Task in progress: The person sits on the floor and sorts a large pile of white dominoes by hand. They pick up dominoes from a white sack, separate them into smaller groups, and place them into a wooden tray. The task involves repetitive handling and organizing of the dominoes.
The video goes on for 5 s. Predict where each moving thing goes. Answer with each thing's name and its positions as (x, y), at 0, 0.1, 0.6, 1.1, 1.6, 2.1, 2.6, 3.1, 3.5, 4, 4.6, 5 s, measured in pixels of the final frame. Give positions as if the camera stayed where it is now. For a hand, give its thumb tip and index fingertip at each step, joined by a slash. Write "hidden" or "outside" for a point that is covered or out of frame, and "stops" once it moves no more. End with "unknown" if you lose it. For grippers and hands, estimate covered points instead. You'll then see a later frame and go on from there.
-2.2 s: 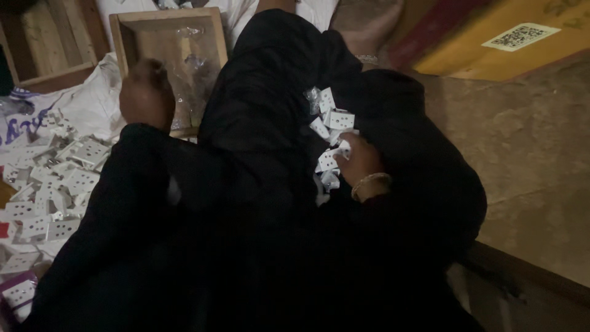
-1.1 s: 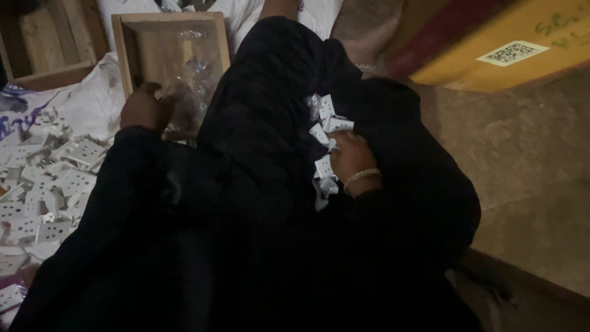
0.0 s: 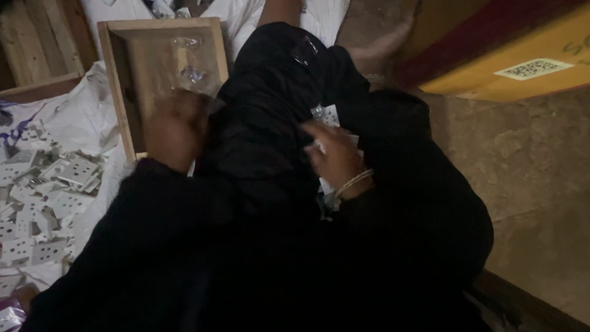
white domino-like socket plate: hidden hidden (340, 137) (331, 166) (348, 176) (341, 178) (328, 171) (326, 164) (328, 165) (340, 176) (339, 165) (339, 171)
left hand: (202, 113)/(203, 102) (179, 103)/(181, 92) (184, 109)/(166, 94) (334, 176)/(327, 163) (326, 176)/(329, 168) (340, 202)/(317, 169) (323, 193)/(310, 193) (320, 173)/(305, 190) (325, 173)/(310, 191) (344, 201)/(324, 181) (342, 169)/(328, 182) (343, 193)/(326, 184)
right hand: (309, 151)/(303, 129) (328, 148)/(328, 125) (343, 145)/(345, 130) (344, 164)/(333, 157) (362, 155)/(346, 153) (350, 157)/(340, 156) (332, 155)/(325, 153) (347, 152)/(330, 150) (338, 152)/(331, 151) (349, 151)/(337, 161) (354, 151)/(332, 147) (351, 156)/(331, 162)

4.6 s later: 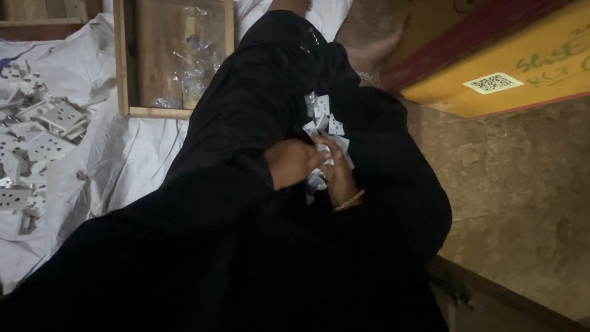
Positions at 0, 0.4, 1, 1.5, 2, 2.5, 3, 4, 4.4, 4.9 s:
white domino-like socket plate: (324, 155) (322, 161) (331, 163) (326, 166) (323, 155) (312, 164) (317, 159) (315, 153) (250, 78) hidden
left hand: (327, 157)/(311, 169) (325, 179)/(309, 171) (315, 199)/(314, 199) (317, 174)/(330, 163) (315, 156)/(318, 139) (313, 156)/(314, 150) (307, 149)/(308, 146) (315, 143)/(310, 144) (242, 66)/(234, 66) (90, 74)/(66, 59)
right hand: (338, 143)/(317, 139) (335, 149)/(314, 155) (351, 138)/(325, 147) (345, 144)/(319, 151) (307, 162)/(309, 155) (295, 173)/(298, 159) (306, 167)/(312, 153) (302, 168)/(308, 158) (320, 166)/(321, 149) (332, 143)/(332, 135)

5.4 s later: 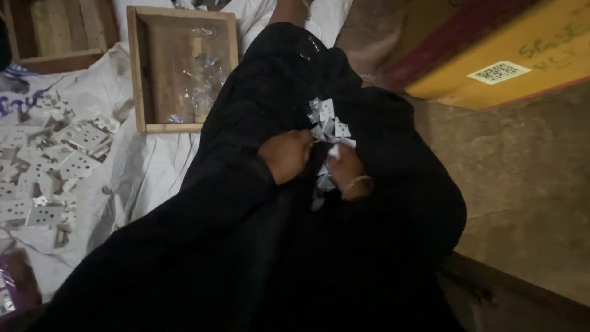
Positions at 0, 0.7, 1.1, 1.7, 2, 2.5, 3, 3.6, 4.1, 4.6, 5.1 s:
white domino-like socket plate: (336, 152) (335, 168) (334, 171) (338, 168) (334, 164) (339, 165) (327, 171) (320, 167) (320, 172) (330, 156) (342, 151)
left hand: (307, 146)/(310, 144) (330, 187)/(313, 156) (332, 190)/(312, 160) (332, 187)/(320, 179) (335, 177)/(318, 188) (332, 188)/(315, 172) (331, 188)/(312, 181) (323, 166)/(311, 166) (323, 171)/(309, 175) (323, 176)/(316, 176) (325, 180)/(317, 179)
right hand: (330, 151)/(337, 137) (339, 147)/(331, 151) (334, 150)/(328, 157) (352, 143)/(324, 159) (353, 144)/(334, 150) (355, 140)/(335, 151) (330, 146)/(323, 161) (330, 150)/(314, 153) (319, 158)/(307, 175) (341, 136)/(320, 153) (360, 133)/(337, 139)

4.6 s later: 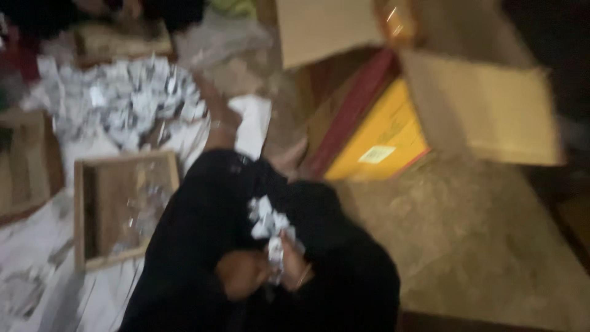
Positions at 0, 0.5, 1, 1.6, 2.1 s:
white domino-like socket plate: (276, 251) (286, 243) (281, 259) stops
left hand: (272, 272)/(266, 274) (277, 275)/(270, 277) (272, 265)/(280, 255) (276, 262)/(277, 256) (272, 262)/(271, 251)
right hand: (283, 230)/(267, 250) (299, 224)/(280, 233) (293, 236)/(277, 243) (290, 236)/(273, 251) (265, 273)/(262, 251)

